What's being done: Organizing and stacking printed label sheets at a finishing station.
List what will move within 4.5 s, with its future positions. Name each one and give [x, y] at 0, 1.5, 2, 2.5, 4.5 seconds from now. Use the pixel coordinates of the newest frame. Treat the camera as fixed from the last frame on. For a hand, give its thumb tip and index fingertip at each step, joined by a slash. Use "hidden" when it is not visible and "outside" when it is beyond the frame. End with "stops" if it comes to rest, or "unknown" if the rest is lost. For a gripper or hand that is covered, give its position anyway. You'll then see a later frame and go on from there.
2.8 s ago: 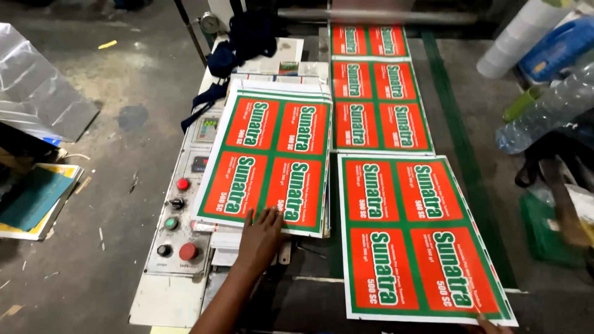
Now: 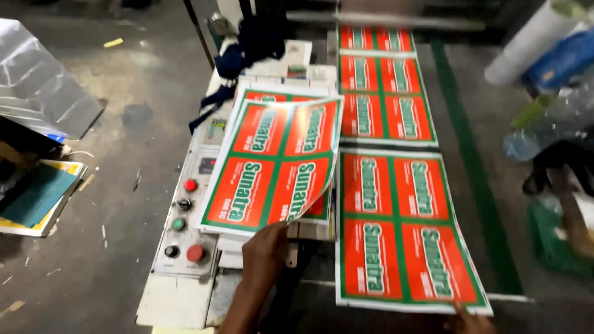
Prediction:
red and green Sunatra label sheet: [402, 223] [386, 151] stops
red and green Sunatra label sheet: [276, 161] [356, 228] [382, 229] [400, 230] [374, 72]
red and green Sunatra label sheet: [269, 97] [269, 97] [272, 163] [278, 173] hidden
red and green Sunatra label sheet: hidden hidden hidden [285, 104] [280, 167]
left hand: [283, 237]/[285, 226] [306, 239]/[305, 223] [279, 231]/[282, 222] [283, 242]/[284, 235] [282, 226]/[279, 222]

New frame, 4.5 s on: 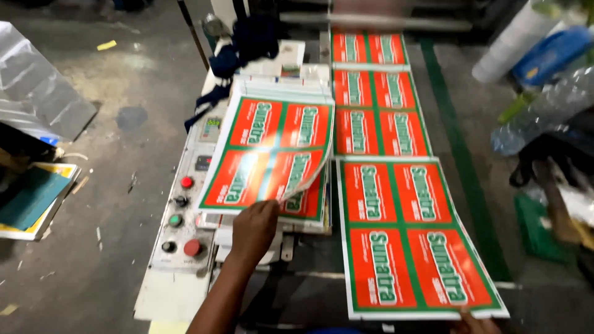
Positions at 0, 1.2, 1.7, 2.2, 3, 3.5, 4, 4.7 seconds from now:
red and green Sunatra label sheet: [274, 152] [306, 196] [359, 209] [402, 219] [416, 76] stops
red and green Sunatra label sheet: [306, 202] [306, 202] [306, 202] [273, 154] [404, 199] [421, 155] stops
red and green Sunatra label sheet: hidden hidden hidden [279, 90] [284, 171] [306, 181] [353, 213] [408, 229]
red and green Sunatra label sheet: hidden hidden hidden hidden [310, 105] [310, 105] [310, 105] [282, 154]
left hand: [278, 212]/[276, 208] [357, 266]/[357, 255] [295, 223]/[290, 206] [274, 223]/[271, 207] [274, 231]/[277, 216] [323, 257]/[330, 237] [334, 267]/[339, 242] [272, 225]/[274, 215]

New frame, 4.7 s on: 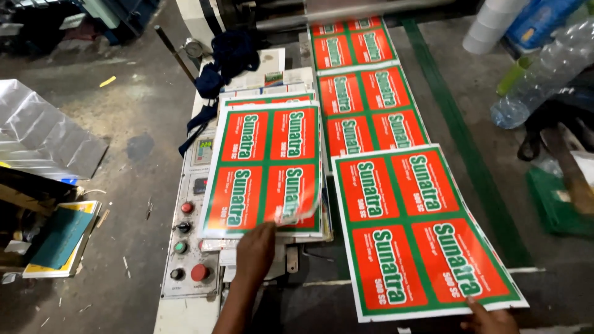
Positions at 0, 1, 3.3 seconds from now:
red and green Sunatra label sheet: [413, 221] [359, 64] [359, 64]
red and green Sunatra label sheet: [266, 165] [334, 31] [334, 31]
red and green Sunatra label sheet: [269, 99] [276, 171] [400, 204]
red and green Sunatra label sheet: hidden [263, 103] [266, 172]
left hand: [272, 234]/[274, 224] [289, 239]/[287, 231] [276, 231]/[275, 225]
right hand: [468, 300]/[475, 288] [446, 253]/[438, 252] [468, 288]/[464, 273]

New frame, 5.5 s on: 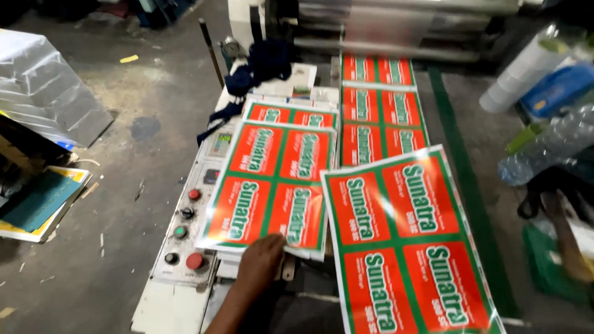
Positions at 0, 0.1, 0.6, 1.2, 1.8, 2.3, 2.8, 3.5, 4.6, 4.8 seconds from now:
red and green Sunatra label sheet: [399, 246] [405, 238] [432, 219] [431, 74] stops
red and green Sunatra label sheet: [271, 183] [267, 179] [268, 188] [270, 187] [339, 216] [406, 227] [435, 226] [423, 88] stops
red and green Sunatra label sheet: [290, 116] [290, 116] [290, 116] [290, 116] [290, 116] [290, 116] [288, 168] [307, 183] [398, 227] [412, 232]
red and green Sunatra label sheet: hidden hidden hidden hidden hidden hidden [296, 115] [296, 115] [296, 115] [293, 164]
left hand: [279, 254]/[283, 239] [274, 243]/[276, 231] [267, 236]/[265, 228] [275, 245]/[278, 229] [360, 295]/[360, 268] [294, 235]/[279, 209] [277, 231]/[278, 223] [304, 253]/[307, 241] [290, 243]/[280, 221] [277, 240]/[281, 226]
right hand: [482, 328]/[478, 313] [481, 332]/[477, 318] [461, 308]/[458, 304] [436, 254]/[433, 248] [370, 273]/[361, 270] [437, 299]/[439, 290] [447, 314]/[446, 307] [412, 282]/[409, 274] [434, 309]/[433, 306] [447, 320]/[446, 314]

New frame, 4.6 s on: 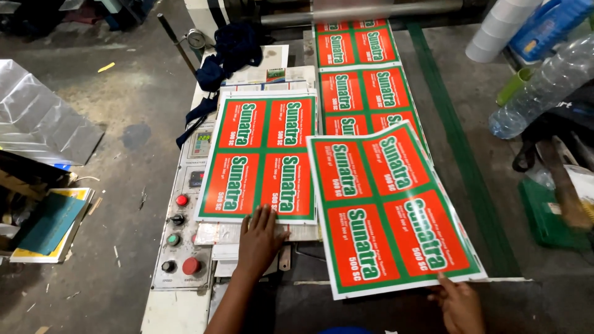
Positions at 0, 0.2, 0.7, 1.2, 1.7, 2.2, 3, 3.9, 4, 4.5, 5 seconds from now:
red and green Sunatra label sheet: [385, 204] [399, 207] [395, 207] [346, 59] stops
red and green Sunatra label sheet: [263, 153] [268, 154] [271, 164] [275, 174] [314, 195] [371, 201] [393, 214] [350, 35] stops
red and green Sunatra label sheet: hidden hidden [266, 103] [266, 103] [266, 103] [266, 103] [266, 159] [292, 185] [300, 193] [351, 202] [397, 205]
red and green Sunatra label sheet: hidden hidden hidden hidden hidden hidden [243, 142] [243, 142] [243, 142] [243, 142] [261, 147]
left hand: [285, 230]/[273, 210] [272, 229]/[274, 214] [281, 227]/[281, 220] [287, 237]/[286, 229] [351, 273]/[351, 260] [294, 225]/[282, 204] [275, 223]/[274, 219] [331, 260]/[331, 249] [347, 269]/[346, 257] [310, 233]/[309, 220] [275, 219]/[274, 207]
right hand: [440, 275]/[439, 272] [454, 284]/[453, 277] [446, 282]/[442, 276] [431, 245]/[426, 242] [369, 257]/[363, 255] [427, 269]/[424, 263] [453, 291]/[450, 286] [393, 266]/[388, 256] [377, 265]/[371, 256] [417, 271]/[414, 266] [459, 283]/[457, 276]

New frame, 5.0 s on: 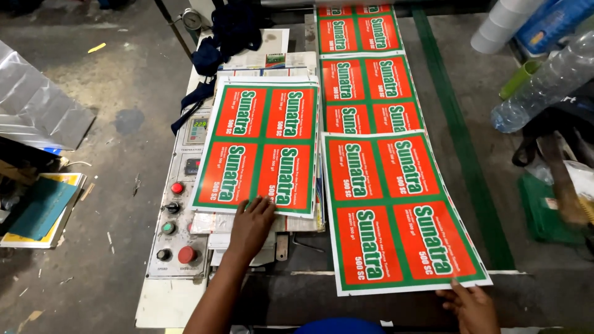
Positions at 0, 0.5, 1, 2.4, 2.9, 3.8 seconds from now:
red and green Sunatra label sheet: [394, 204] [390, 207] [382, 180] [365, 102] stops
red and green Sunatra label sheet: [260, 142] [266, 145] [256, 168] [390, 206] [395, 211] [378, 163]
red and green Sunatra label sheet: hidden [260, 96] [260, 96] [262, 147] [260, 150] [283, 180]
left hand: [272, 216]/[270, 204] [276, 219]/[276, 214] [283, 229]/[282, 223] [281, 222]/[275, 204] [271, 216]/[271, 211] [317, 250]/[318, 240]
right hand: [453, 282]/[451, 275] [449, 287]/[447, 282] [436, 253]/[432, 250] [452, 282]/[449, 276] [457, 291]/[454, 286] [400, 266]/[394, 258]

